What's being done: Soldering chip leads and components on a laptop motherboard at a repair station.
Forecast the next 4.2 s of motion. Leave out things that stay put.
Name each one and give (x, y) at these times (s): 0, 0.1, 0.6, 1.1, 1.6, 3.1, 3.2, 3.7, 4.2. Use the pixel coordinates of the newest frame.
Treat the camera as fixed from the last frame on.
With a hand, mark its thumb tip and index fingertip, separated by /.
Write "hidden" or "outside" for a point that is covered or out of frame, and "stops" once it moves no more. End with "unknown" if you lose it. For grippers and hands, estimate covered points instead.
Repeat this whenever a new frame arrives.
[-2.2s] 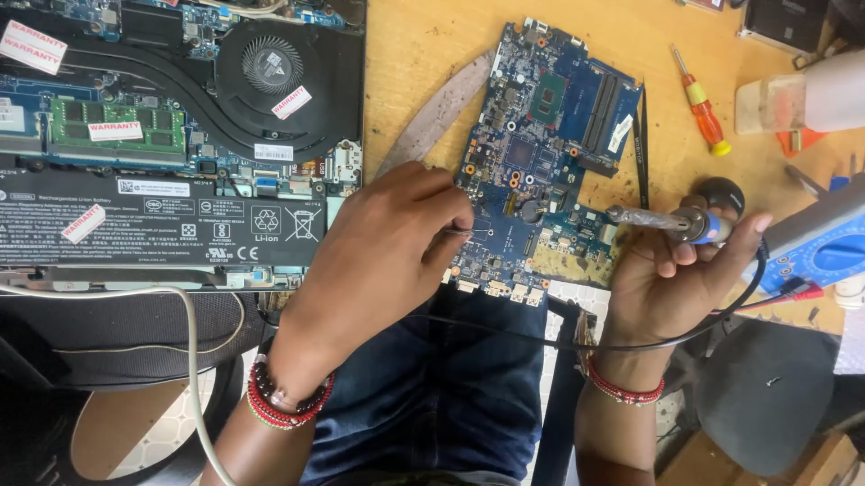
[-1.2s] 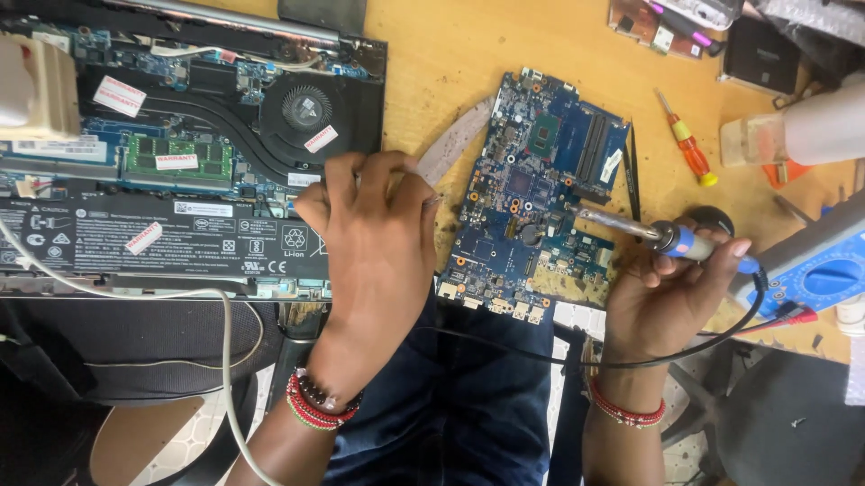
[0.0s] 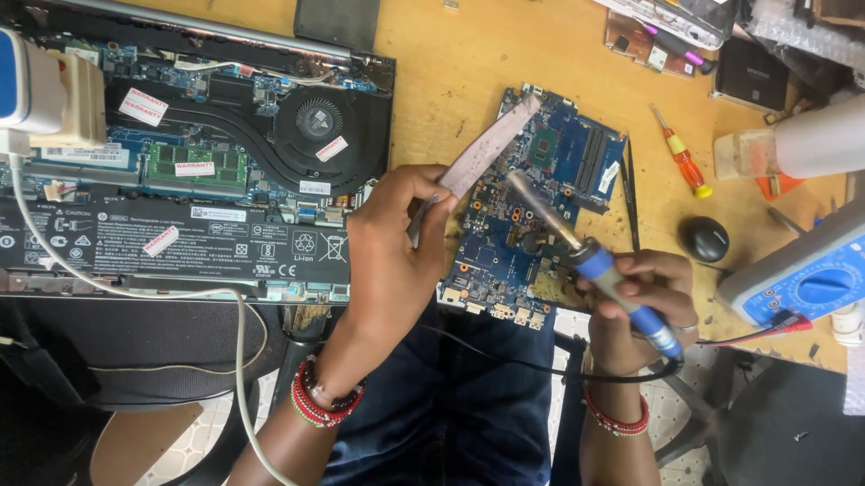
blue-handled soldering iron: (595, 265) (624, 260) (637, 257) (621, 263) (634, 251) (625, 269) (643, 251) (693, 228) (688, 236)
pink nail file: (473, 165) (475, 160) (473, 203) (488, 218) (497, 221) (499, 222) (499, 223) (475, 167) (437, 145)
left hand: (449, 199)/(445, 201) (445, 196)/(441, 200) (471, 238)/(457, 230) (484, 258)/(470, 237) (493, 261)/(479, 243) (492, 254)/(477, 239) (495, 257)/(478, 244) (442, 208)/(436, 213) (407, 211)/(427, 192)
right hand: (609, 306)/(624, 292) (643, 302)/(660, 288) (652, 298)/(670, 287) (647, 299)/(661, 292) (660, 289)/(674, 280) (659, 292)/(666, 279) (670, 283)/(681, 272) (730, 256)/(714, 234) (733, 256)/(703, 244)

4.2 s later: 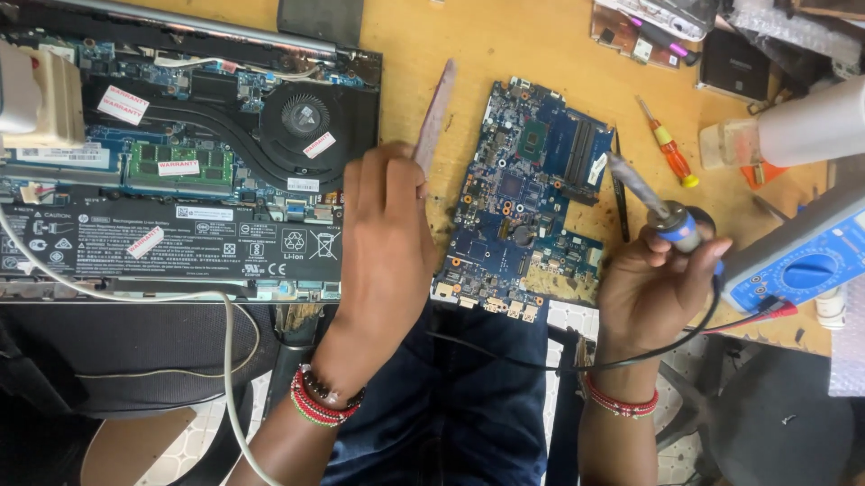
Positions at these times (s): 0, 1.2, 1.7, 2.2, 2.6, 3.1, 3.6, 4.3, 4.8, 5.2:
blue-handled soldering iron: (679, 228) (609, 269) (609, 269) (610, 269) (610, 269) (608, 270) (610, 271) (615, 272) (630, 263) (621, 276)
pink nail file: (427, 142) (411, 136) stops
short piece of solder wire: hidden (482, 251) (479, 248) (480, 248) (478, 248) (479, 250) (479, 250) (466, 228) hidden hidden
left hand: (399, 209)/(418, 190) (469, 256)/(463, 264) (466, 251)/(459, 262) (466, 252)/(457, 262) (469, 253)/(462, 260) (470, 252)/(464, 258) (474, 255)/(466, 259) (459, 230)/(461, 237) (434, 191)/(436, 146) (475, 231)/(465, 214)
right hand: (722, 247)/(693, 235) (682, 284)/(661, 271) (682, 282)/(660, 272) (681, 282)/(661, 273) (680, 281)/(661, 272) (676, 279)/(661, 273) (678, 284)/(669, 273) (686, 287)/(683, 276) (699, 285)/(684, 269) (698, 304)/(707, 276)

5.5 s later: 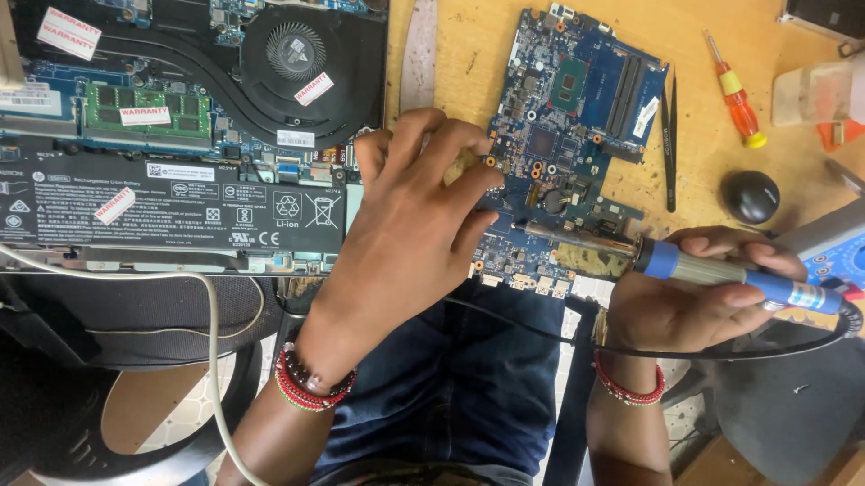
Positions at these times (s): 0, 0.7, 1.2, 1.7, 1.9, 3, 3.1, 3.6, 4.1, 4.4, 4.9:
blue-handled soldering iron: (660, 259) (655, 261) (657, 259) (669, 257) (703, 243) (739, 193) stops
left hand: (493, 212)/(488, 193) (489, 213)/(487, 192) (490, 211)/(488, 193) (489, 213)/(484, 194) (495, 218)/(489, 198) (706, 393)/(694, 330) (669, 377)/(671, 330) (618, 368)/(655, 381) (491, 231)/(478, 187) (508, 301)/(503, 220) (477, 328)/(473, 235)
right hand: (754, 293)/(763, 265) (749, 299)/(755, 270) (750, 296)/(757, 263) (763, 297)/(777, 262) (785, 303)/(794, 277) (759, 269)/(766, 241) (751, 270)/(732, 243) (745, 264)/(773, 242) (747, 269)/(778, 257) (745, 268)/(779, 256) (720, 256)/(765, 259)

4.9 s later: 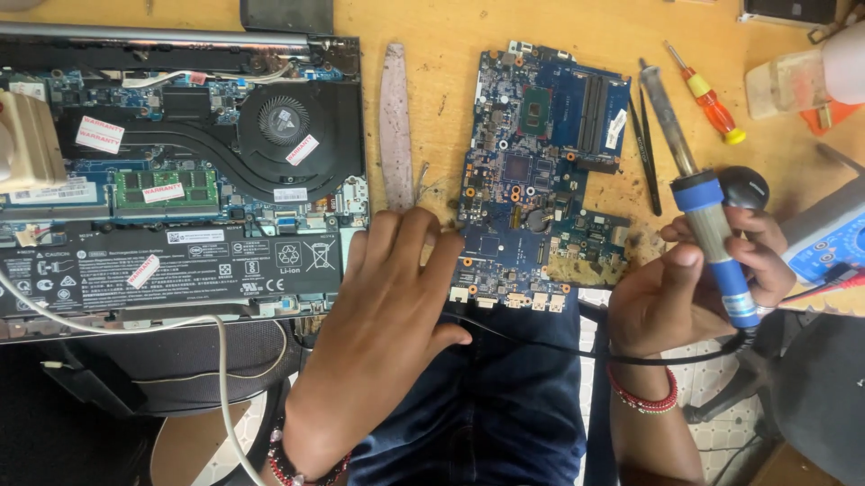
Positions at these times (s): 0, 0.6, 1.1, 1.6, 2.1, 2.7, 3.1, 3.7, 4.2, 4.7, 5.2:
blue-handled soldering iron: (697, 194) (701, 201) (695, 199) (690, 199) (687, 198) (700, 203) (768, 207) (755, 201) (746, 198) (741, 197) (738, 196)
large blue laptop motherboard: (527, 173) (527, 173) (527, 173) (527, 173) (526, 169) (536, 160) (549, 139) (277, 22) (292, 22) (340, 15) (362, 16)
left hand: (474, 345)/(457, 258) (456, 302)/(442, 259) (458, 306)/(443, 263) (476, 305)/(436, 279) (493, 314)/(440, 279) (488, 297)/(452, 278) (479, 250)/(466, 241) (325, 250)/(244, 194) (317, 234)/(242, 175) (331, 245)/(270, 172) (317, 240)/(263, 182)
right hand: (691, 253)/(737, 251) (705, 250)/(728, 246) (700, 251)/(718, 238) (696, 249)/(714, 236) (695, 250)/(713, 235) (705, 259)/(733, 241) (739, 264)/(765, 256) (730, 253)/(752, 241) (727, 251)/(746, 236) stops

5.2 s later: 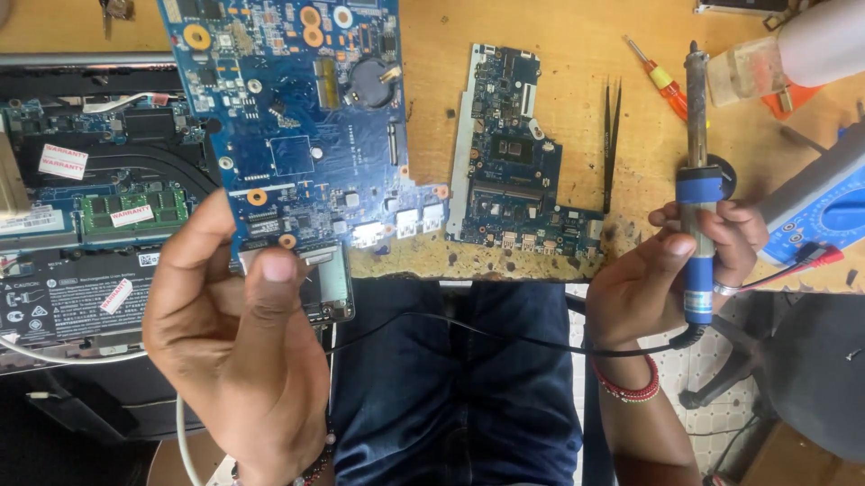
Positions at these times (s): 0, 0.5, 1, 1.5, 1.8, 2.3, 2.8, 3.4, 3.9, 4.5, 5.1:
blue-handled soldering iron: (699, 188) (699, 189) (699, 190) (719, 185) (712, 185) (706, 183) (701, 183) (695, 182) stops
large blue laptop motherboard: (311, 34) (368, 49) (502, 109) (533, 178) (533, 177) (524, 179) (518, 178) stops
left hand: (281, 257)/(225, 203) (322, 246)/(266, 225) (445, 275)/(433, 269) (491, 331)/(509, 324) (490, 324)/(516, 303) (480, 331)/(493, 324) (466, 334)/(484, 303) (459, 317)/(424, 198) (454, 314)/(438, 212) (449, 310)/(445, 221) (427, 283)/(475, 246)
right hand: (688, 239)/(706, 223) (687, 242)/(707, 226) (690, 242)/(705, 227) (702, 250)/(725, 226) (701, 249)/(717, 222) (694, 248)/(713, 221) (692, 245)/(708, 218) (687, 244)/(706, 221) (682, 241)/(702, 222) stops

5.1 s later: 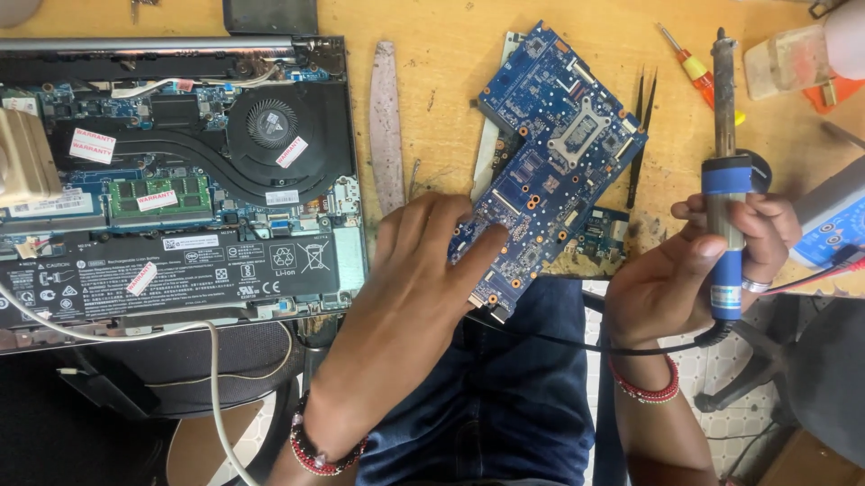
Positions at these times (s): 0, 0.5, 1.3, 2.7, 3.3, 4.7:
blue-handled soldering iron: (726, 178) (725, 177) (725, 178) (725, 180) (724, 180) (658, 259)
short piece of solder wire: (415, 175) (415, 175) (415, 175) hidden (433, 205) (496, 245)
left hand: (448, 275)/(497, 238) (449, 272)/(495, 228) (414, 218)/(396, 177) (421, 209)/(420, 199) (423, 209)/(421, 219) (476, 250)/(480, 258)
right hand: (713, 242)/(735, 217) (713, 241)/(734, 218) (711, 239)/(733, 216) (711, 239)/(731, 214) (712, 239)/(734, 214) (725, 277)/(730, 256)

